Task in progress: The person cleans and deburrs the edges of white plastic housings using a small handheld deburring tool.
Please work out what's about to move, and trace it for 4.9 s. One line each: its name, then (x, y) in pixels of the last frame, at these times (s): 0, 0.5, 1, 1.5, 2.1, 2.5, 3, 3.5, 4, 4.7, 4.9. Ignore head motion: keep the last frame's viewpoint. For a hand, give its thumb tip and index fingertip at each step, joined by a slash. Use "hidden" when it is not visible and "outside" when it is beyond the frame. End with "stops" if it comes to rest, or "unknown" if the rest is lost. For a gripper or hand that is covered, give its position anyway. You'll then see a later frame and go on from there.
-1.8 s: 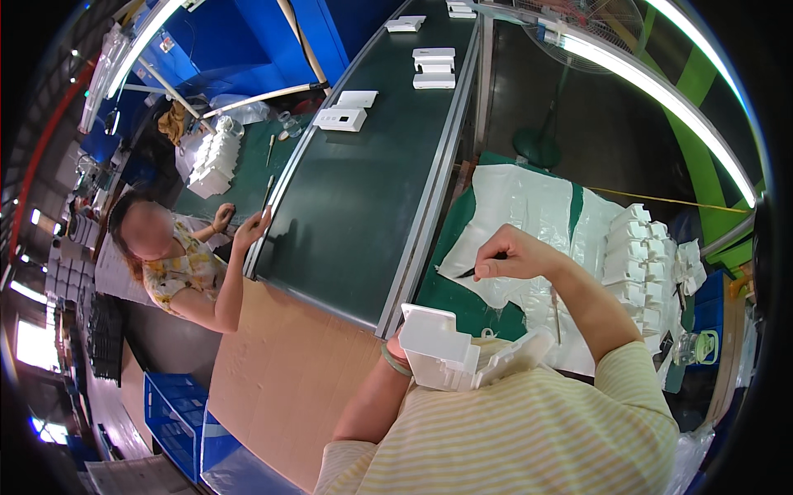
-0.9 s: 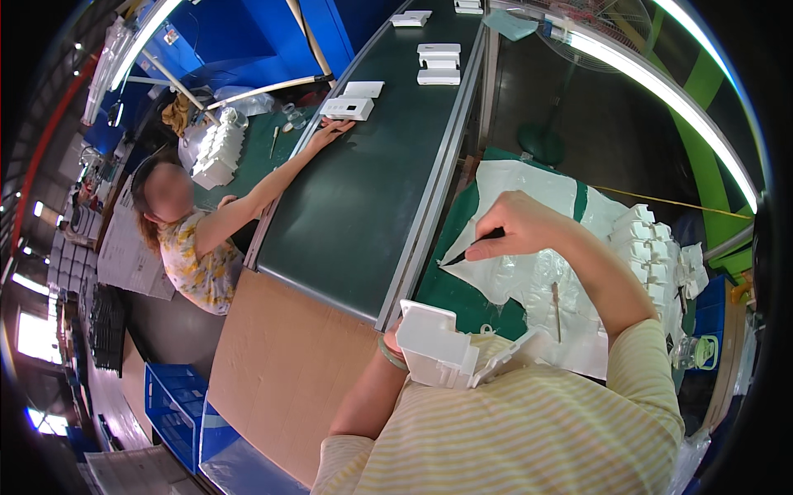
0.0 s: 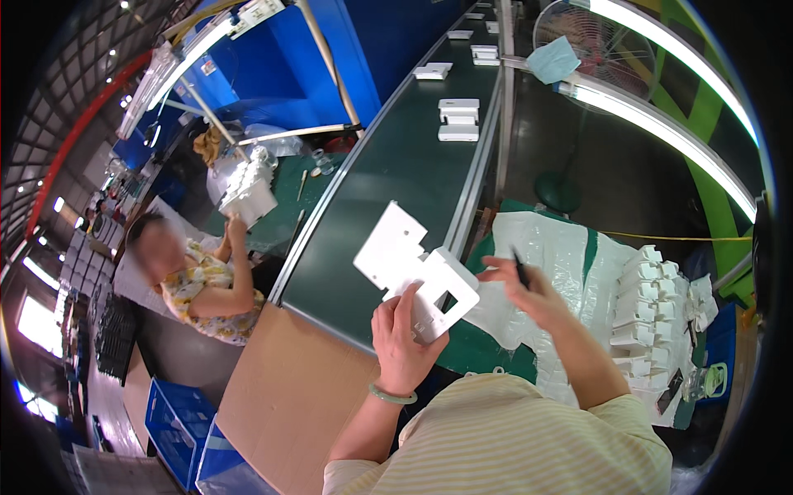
white plastic housing: (415, 272) (398, 278) (389, 285) (379, 288) (390, 281) (387, 282) (392, 290) (404, 291) (393, 285) (437, 292) (442, 292)
black deburring knife: (520, 269) (482, 261) (477, 266) (463, 260) (457, 279) (449, 284) (505, 250) (490, 269) (459, 291) (507, 253) (518, 263)
left hand: (437, 328)/(414, 287) (424, 334)/(394, 303) (430, 341)/(389, 319) (422, 337)/(394, 318) (427, 334)/(403, 317) (426, 334)/(402, 319) (425, 337)/(389, 321) (435, 341)/(396, 322) (432, 338)/(407, 324) (386, 317)/(418, 291) (393, 324)/(428, 298)
right hand: (507, 285)/(487, 260) (458, 293)/(448, 273) (455, 283)/(443, 275) (470, 260)/(470, 255) (471, 285)/(475, 274) (464, 287)/(473, 280) (510, 249)/(519, 257) (496, 270)/(498, 283) (472, 296)/(497, 297) (503, 263)/(491, 243) (494, 272)/(487, 271)

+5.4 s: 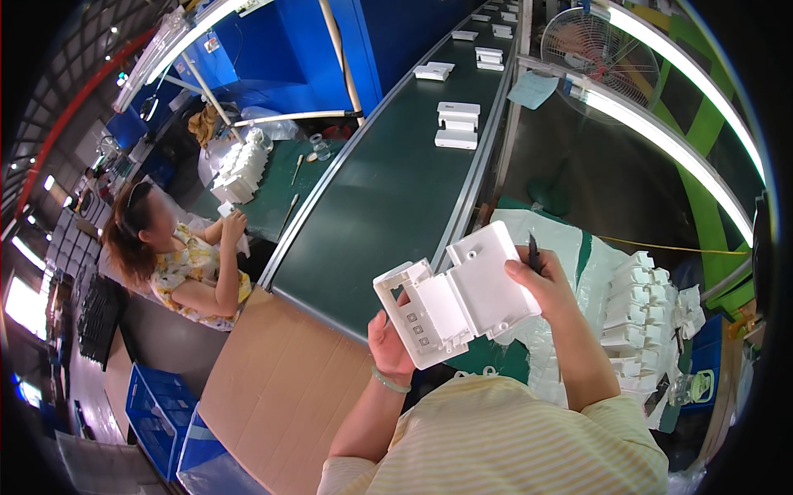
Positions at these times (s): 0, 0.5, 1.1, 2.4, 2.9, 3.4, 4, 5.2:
white plastic housing: (456, 297) (456, 296) (447, 291) (441, 293) (430, 296) (407, 299) (396, 292) (383, 308)
black deburring knife: (533, 254) (531, 246) (545, 252) (522, 330) stops
pink toothbrush: (559, 356) (559, 356) (559, 356) (559, 356) (556, 358) (563, 326) (429, 287) (373, 343)
left hand: (379, 314)/(413, 285) (370, 303)/(404, 280) (401, 327)/(421, 301) (389, 323)/(416, 297) (381, 329)/(411, 305) (372, 335)/(390, 310) (392, 326)/(383, 300) (412, 335)/(383, 321)
right hand: (509, 265)/(499, 266) (509, 257)/(501, 258) (534, 250)/(518, 259) (562, 360)/(569, 362) (566, 351)/(571, 353) (560, 338)/(559, 339) (470, 323)/(448, 300) (447, 338)/(431, 328)

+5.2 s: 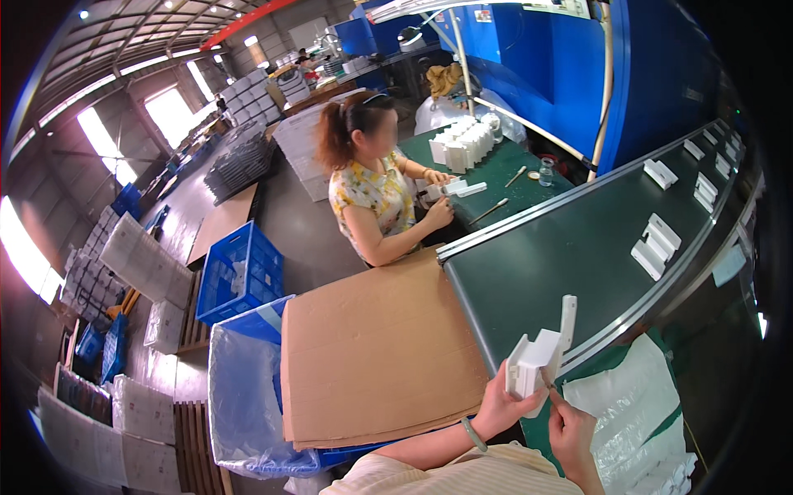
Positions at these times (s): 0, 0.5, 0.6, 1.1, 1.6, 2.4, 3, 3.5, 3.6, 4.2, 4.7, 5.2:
white plastic housing: (540, 354) (542, 370) (542, 364) (477, 320) (499, 341) (581, 421) outside outside outside stops
white plastic housing: (655, 245) (655, 245) (655, 245) (655, 245) (655, 245) (655, 245) (655, 245) (655, 245) (655, 245) (655, 245) (655, 245) (643, 256)
pink toothbrush: (550, 387) (558, 381) (552, 389) (618, 416) (614, 452) (610, 459) stops
left hand: (543, 392)/(530, 363) (542, 394)/(532, 368) (539, 390)/(532, 368) (475, 365)/(463, 332) (446, 347)/(449, 332) (551, 391)/(561, 387) outside outside outside outside unknown
right hand: (558, 412)/(555, 395) (563, 403)/(560, 388) (559, 410)/(557, 398) (612, 428)/(616, 416) (596, 456)/(609, 447) (543, 449)/(567, 425) outside outside outside outside outside outside

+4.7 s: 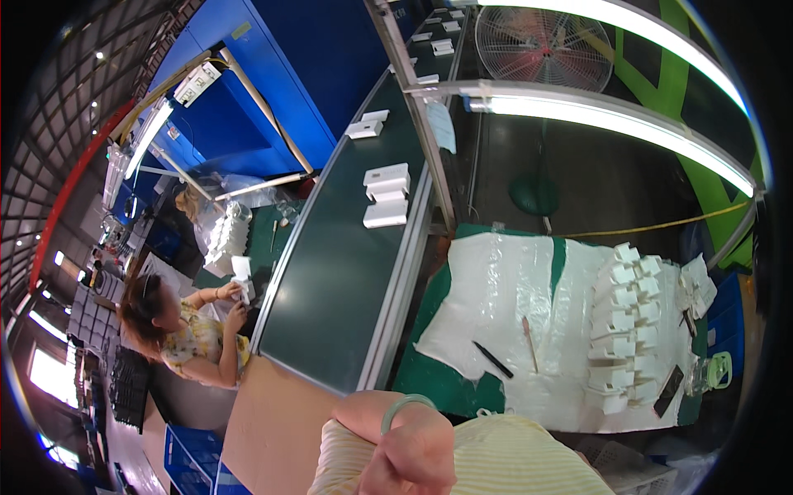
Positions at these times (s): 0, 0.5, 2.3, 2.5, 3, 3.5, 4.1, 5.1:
white plastic housing: (387, 196) (388, 199) (394, 383) (361, 380) (342, 363) (348, 371) (352, 375) (338, 346)
black deburring knife: (493, 359) (493, 359) (493, 359) (493, 359) (493, 359) (493, 359) (493, 359) (457, 314)
pink toothbrush: (529, 343) (529, 343) (528, 338) (523, 337) (354, 332) (342, 348) (369, 344) (418, 377)
left hand: outside (395, 185)/(393, 163) (352, 405)/(379, 386) (332, 405)/(347, 388) (314, 373)/(319, 369) (313, 375)/(321, 376) (314, 383)/(323, 380) (294, 382)/(310, 354)
right hand: (558, 464)/(559, 460) (541, 462)/(545, 459) (529, 347)/(534, 334) (532, 346)/(538, 342) (398, 357)/(383, 345) (384, 388)/(369, 367) (419, 363)/(406, 353) (459, 322)/(456, 314)

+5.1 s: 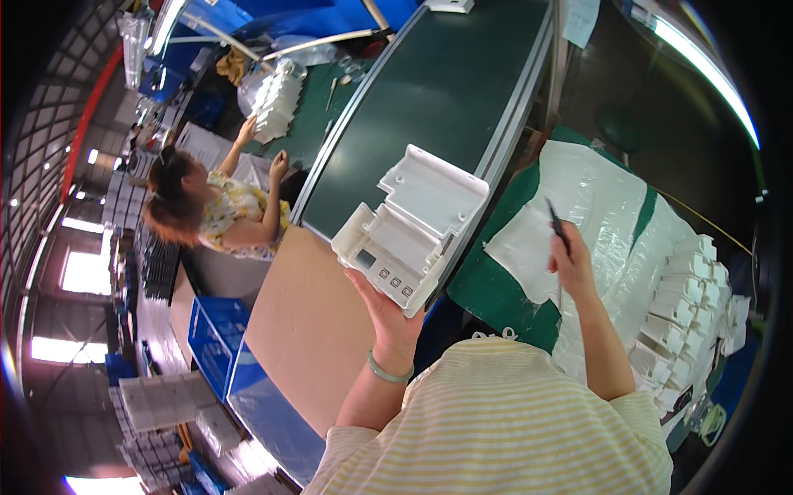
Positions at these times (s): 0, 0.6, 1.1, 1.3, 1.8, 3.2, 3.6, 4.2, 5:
white plastic housing: (411, 229) (393, 206) (406, 212) (425, 211) (457, 238) (480, 246) (493, 263) (498, 247) (516, 265)
black deburring knife: (559, 230) (453, 269) (538, 245) (555, 242) (479, 294) (575, 227) (528, 245) (540, 267) (544, 266)
left hand: (350, 271)/(375, 235) (371, 270)/(334, 250) (351, 291)/(337, 236) (343, 247)/(376, 213) (386, 229)/(440, 205) (443, 259)/(471, 232) (481, 279)/(485, 238) (490, 315)/(472, 250) (505, 337)/(493, 282)
right hand: (554, 238)/(551, 227) (463, 280)/(462, 263) (539, 244)/(539, 242) (560, 248)/(551, 248) (491, 306)/(511, 288) (550, 221)/(553, 196) (497, 249)/(502, 253) (546, 272)/(532, 263) (538, 270)/(533, 268)

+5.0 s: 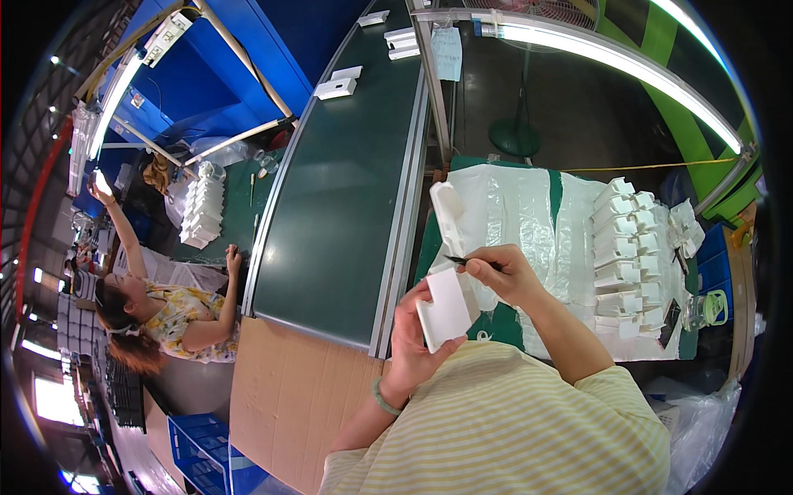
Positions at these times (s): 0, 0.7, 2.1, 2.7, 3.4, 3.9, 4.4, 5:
white plastic housing: (447, 272) (440, 269) (447, 283) (442, 288) (444, 294) (407, 282) (412, 280) (401, 270)
black deburring knife: (471, 262) (484, 265) (473, 259) (495, 181) (404, 226) (484, 205) (506, 266) (506, 266)
pink toothbrush: (475, 294) (475, 294) (475, 294) (475, 294) (475, 294) (475, 294) (495, 279) (398, 278)
left hand: (465, 335)/(433, 292) (455, 328)/(422, 285) (451, 338)/(426, 287) (359, 299)/(401, 274) (360, 291)/(406, 270) (327, 314)/(373, 278) (344, 318)/(380, 283) (342, 311)/(372, 274)
right hand: (467, 267)/(464, 271) (476, 272)/(473, 276) (469, 270)/(468, 263) (494, 188)/(500, 183) (464, 186)/(474, 195) (497, 200)/(506, 209) (503, 288)/(510, 281) (465, 306)/(428, 277)

